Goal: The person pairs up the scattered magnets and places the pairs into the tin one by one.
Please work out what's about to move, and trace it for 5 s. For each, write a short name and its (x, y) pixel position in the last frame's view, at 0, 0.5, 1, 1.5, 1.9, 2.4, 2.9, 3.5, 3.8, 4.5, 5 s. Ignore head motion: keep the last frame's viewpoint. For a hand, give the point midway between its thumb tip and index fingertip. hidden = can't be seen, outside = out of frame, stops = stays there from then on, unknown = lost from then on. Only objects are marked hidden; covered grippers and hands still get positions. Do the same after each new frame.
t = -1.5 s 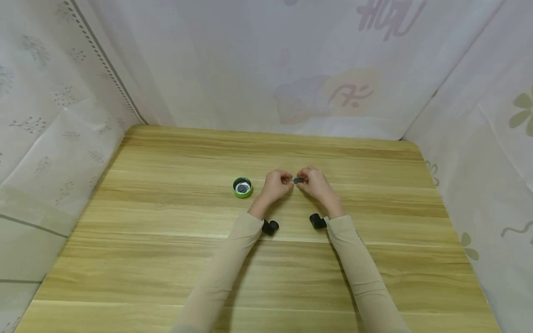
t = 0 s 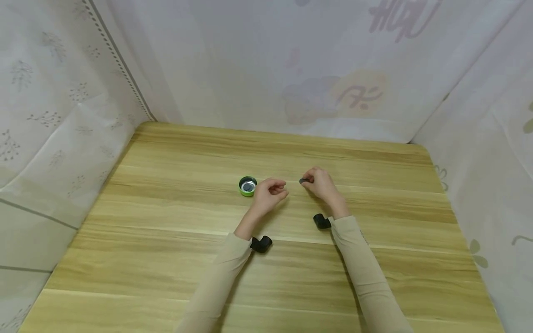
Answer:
left hand: (280, 189) (271, 194) (259, 196) (245, 196) (236, 191) (239, 185) stops

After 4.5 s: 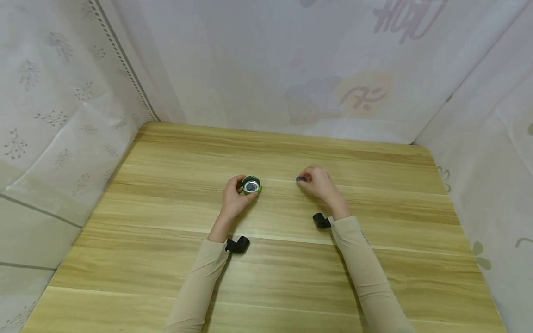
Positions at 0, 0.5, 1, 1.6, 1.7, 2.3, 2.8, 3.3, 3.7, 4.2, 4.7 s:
dark gray disc magnet pair: (301, 179) (297, 177) (291, 176) (282, 175) (280, 175) (271, 177) (265, 178) (260, 179) (256, 180) (253, 184) (252, 185)
right hand: (293, 182) (289, 180) (283, 178) (273, 177) (272, 178) (263, 180) (257, 181) (252, 182) (248, 183) (245, 186) (244, 186)

